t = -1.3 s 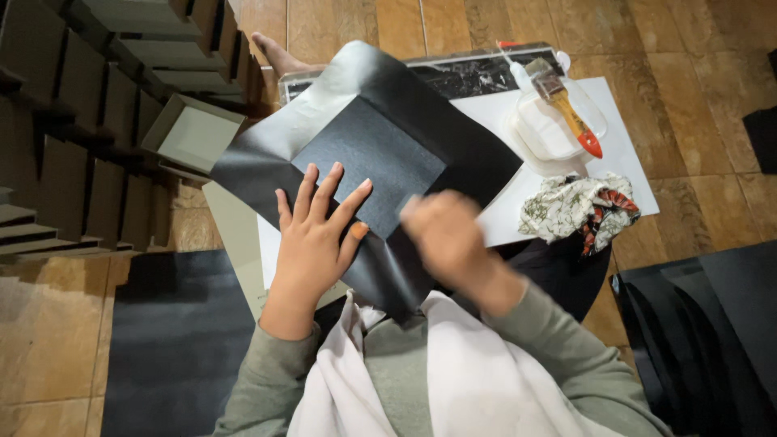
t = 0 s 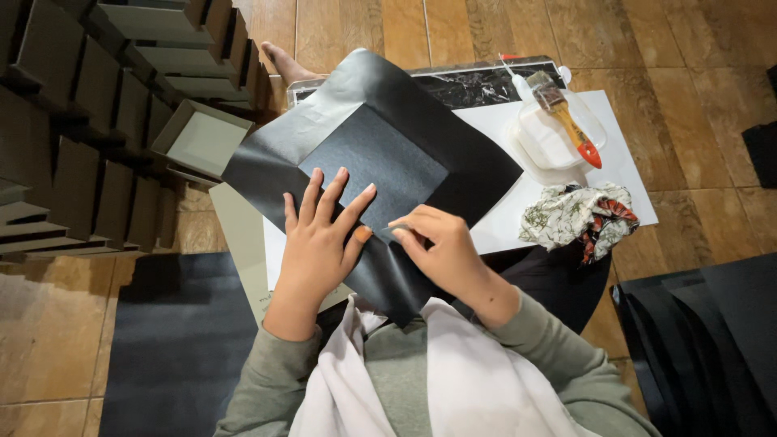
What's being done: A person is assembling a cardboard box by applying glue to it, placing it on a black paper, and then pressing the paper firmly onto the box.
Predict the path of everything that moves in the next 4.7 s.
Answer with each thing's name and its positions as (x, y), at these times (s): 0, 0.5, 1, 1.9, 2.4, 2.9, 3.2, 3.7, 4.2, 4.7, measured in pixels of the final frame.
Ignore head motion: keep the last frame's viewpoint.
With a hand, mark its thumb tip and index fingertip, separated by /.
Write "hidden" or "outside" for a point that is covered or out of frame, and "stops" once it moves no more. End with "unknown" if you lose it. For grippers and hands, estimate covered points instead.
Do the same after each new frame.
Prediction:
small gray triangular scraper: (397, 229) (396, 216) (437, 177) (405, 217) (419, 191) (409, 158) (345, 147) (308, 175) (420, 258) (501, 176)
left hand: (372, 234)/(375, 198) (373, 234)/(376, 198) (374, 235)/(375, 197) (374, 235)/(375, 196) (373, 235)/(371, 194) (373, 236)/(331, 181) (376, 240)/(314, 183) (377, 245)/(266, 186) (374, 248)/(294, 178) (371, 252)/(333, 197)
right hand: (396, 226)/(404, 237) (403, 219)/(398, 224) (428, 195)/(428, 197) (422, 222)/(422, 215) (431, 197)/(431, 197) (418, 156)/(414, 165) (343, 148)/(355, 156) (304, 170)/(307, 172) (406, 250)/(412, 259) (496, 188)/(496, 188)

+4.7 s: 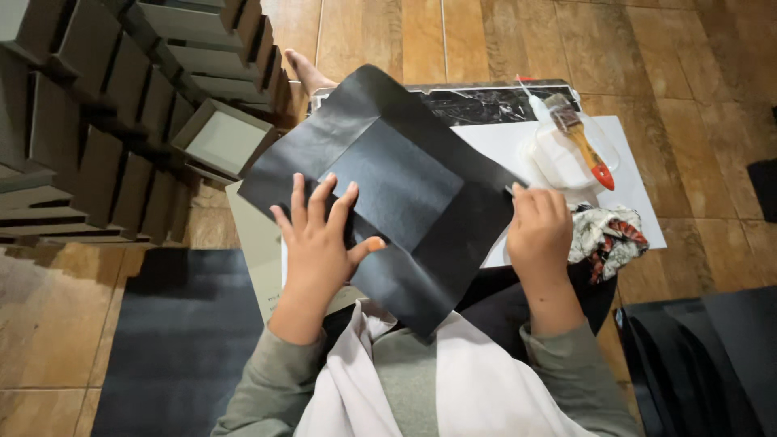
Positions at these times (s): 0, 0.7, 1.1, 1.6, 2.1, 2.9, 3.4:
cardboard box with black paper glued on: (391, 183) (385, 200) (385, 223) (461, 253) (762, 360) outside outside
small gray triangular scraper: (511, 191) (534, 196) stops
left hand: (388, 253)/(354, 198) (373, 251)/(353, 214) (364, 275)/(355, 245) (408, 322)/(408, 279) (664, 381)/(704, 360) (694, 388)/(719, 377) (675, 371)/(699, 363)
right hand: (514, 199)/(513, 199) (453, 304)/(448, 288) (459, 336)/(458, 302) (503, 275)/(472, 263) (658, 378)/(694, 387) outside outside

